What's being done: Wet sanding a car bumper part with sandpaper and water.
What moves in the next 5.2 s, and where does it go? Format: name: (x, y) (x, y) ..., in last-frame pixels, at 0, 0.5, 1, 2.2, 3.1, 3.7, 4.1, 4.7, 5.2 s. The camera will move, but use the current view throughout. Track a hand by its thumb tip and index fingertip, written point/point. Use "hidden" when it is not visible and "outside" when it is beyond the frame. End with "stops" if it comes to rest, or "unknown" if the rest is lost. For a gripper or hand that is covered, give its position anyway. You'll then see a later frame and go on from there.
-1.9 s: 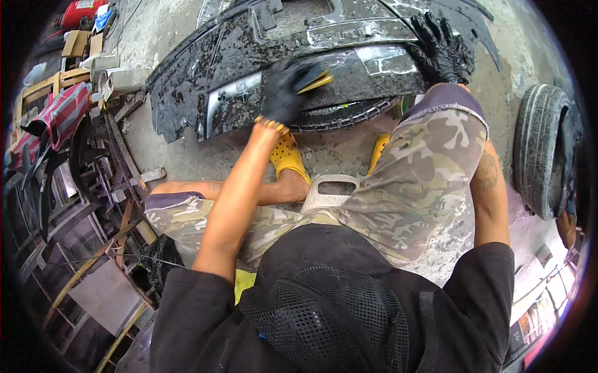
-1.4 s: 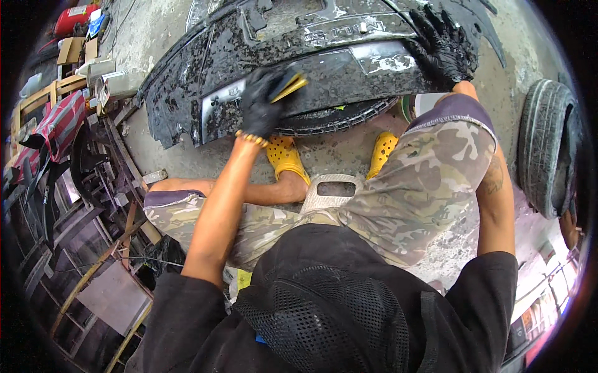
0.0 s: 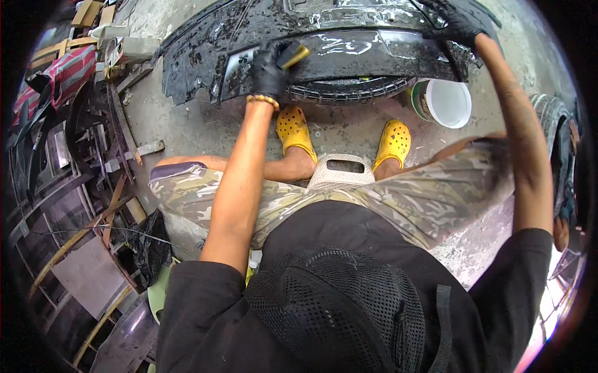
folded yellow and black sandpaper: (293, 56) (297, 77) (290, 68) (310, 56) (312, 71) (310, 77) (332, 76) (366, 79) (369, 79)
left hand: (288, 61)/(291, 47) (291, 70)/(296, 54) (283, 71)/(287, 59) (299, 62)/(310, 47) (305, 69)/(313, 57) (313, 73)/(319, 54) (331, 75)/(339, 60) (357, 78)/(369, 62) (358, 76)/(370, 62)
right hand: (432, 39)/(425, 5) (408, 31)/(415, 5) (406, 31)/(413, 2) (403, 32)/(415, 5) unknown

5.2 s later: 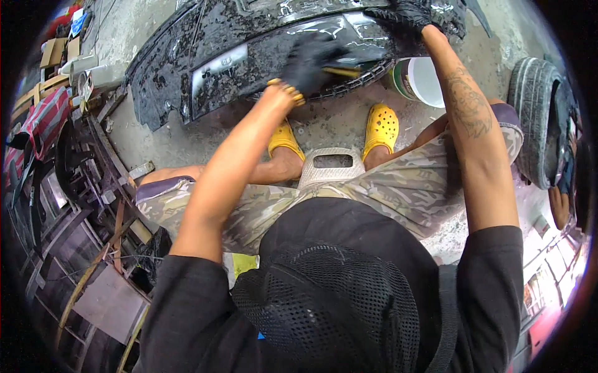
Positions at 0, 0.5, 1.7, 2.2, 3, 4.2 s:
folded yellow and black sandpaper: (342, 69) (339, 68) (331, 39) (337, 51) (352, 64) (349, 35)
left hand: (330, 67)/(340, 51) (330, 68)/(340, 50) (325, 43)/(337, 30) (330, 48)/(341, 34) (346, 53)/(355, 37) (339, 43)/(345, 28)

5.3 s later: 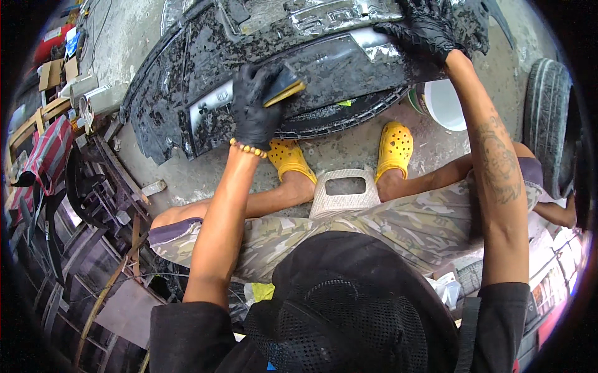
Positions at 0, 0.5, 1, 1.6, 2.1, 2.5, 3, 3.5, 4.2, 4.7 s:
folded yellow and black sandpaper: (285, 88) (282, 84) (288, 78) (326, 62) (325, 69) (359, 61) (364, 73) (194, 120) stops
left hand: (301, 91)/(287, 67) (297, 85)/(287, 59) (296, 80)/(290, 61) (313, 72)/(309, 51) (319, 75)/(314, 49) (346, 70)/(341, 46) (346, 73)/(345, 57) (204, 114)/(195, 109) (207, 117)/(195, 110) (203, 113)/(202, 108)

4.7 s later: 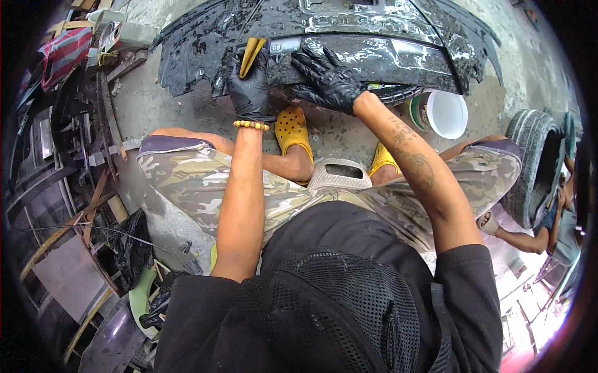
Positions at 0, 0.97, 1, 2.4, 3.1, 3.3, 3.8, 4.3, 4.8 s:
folded yellow and black sandpaper: (251, 55) (275, 49) (280, 50) (349, 58) (351, 53) (279, 56) (273, 56) (240, 64) (261, 52)
left hand: (262, 50)/(258, 48) (284, 49)/(275, 48) (289, 52)/(280, 49) (343, 67)/(354, 53) (343, 60)/(349, 44) (291, 55)/(284, 47) (281, 64)/(274, 57) (261, 56)/(248, 49) (277, 53)/(266, 46)
right hand: (302, 91)/(296, 60) (353, 98)/(356, 63) (354, 99)/(357, 64) (367, 89)/(388, 57) (369, 88)/(389, 57) (371, 85)/(390, 56) (375, 84)/(393, 55) (335, 65)/(319, 46) (329, 74)/(306, 55)

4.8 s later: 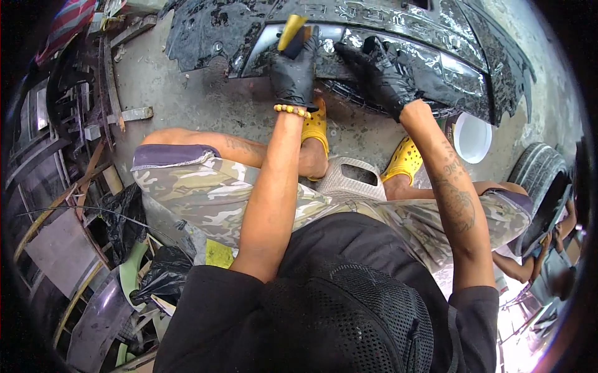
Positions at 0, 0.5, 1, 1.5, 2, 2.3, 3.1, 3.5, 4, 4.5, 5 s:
folded yellow and black sandpaper: (292, 34) (328, 41) (318, 37) (329, 44) (327, 39) (323, 40) (326, 34) (319, 44) (291, 48) (296, 61) (297, 60)
left hand: (312, 39)/(300, 29) (327, 49)/(326, 42) (304, 34)/(309, 33) (330, 49)/(321, 41) (327, 48)/(320, 45) (328, 46)/(319, 42) (325, 42)/(312, 39) (325, 42)/(312, 37) (303, 54)/(291, 45) (292, 67)/(288, 53) (292, 69)/(288, 51)
right hand: (364, 72)/(343, 47) (375, 84)/(376, 58) (369, 82)/(378, 55) (373, 87)/(379, 56) (374, 89)/(378, 59) (373, 91)/(379, 59) (374, 88)/(379, 57) (373, 87)/(378, 57) (359, 31)/outside (366, 26)/(371, 4) outside

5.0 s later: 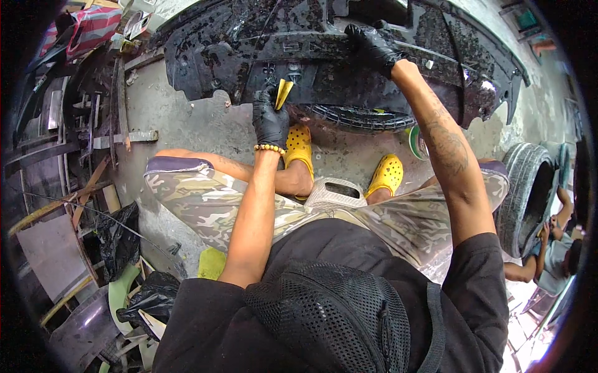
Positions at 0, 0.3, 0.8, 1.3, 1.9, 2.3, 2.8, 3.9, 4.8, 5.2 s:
folded yellow and black sandpaper: (283, 92) (283, 92) (291, 87) (312, 71) (308, 72) (293, 76) (313, 78) (291, 69) stops
black car bumper panel: (338, 56) (336, 56) (339, 68) (349, 72) stops
left hand: (279, 100)/(276, 85) (279, 102)/(276, 86) (293, 92)/(287, 85) (310, 78)/(306, 70) (307, 77)/(300, 70) (305, 83)/(296, 73) (311, 85)/(306, 77) (298, 80)/(289, 69) (313, 81)/(303, 70) (306, 82)/(297, 72)
right hand: (347, 35)/(342, 36) (342, 47)/(344, 39) (336, 69)/(345, 46) (334, 63)/(348, 49) (334, 62)/(349, 50) (333, 64)/(349, 50) (332, 63)/(347, 47) (334, 63)/(350, 47) (303, 55)/(303, 28) (309, 51)/(307, 32)

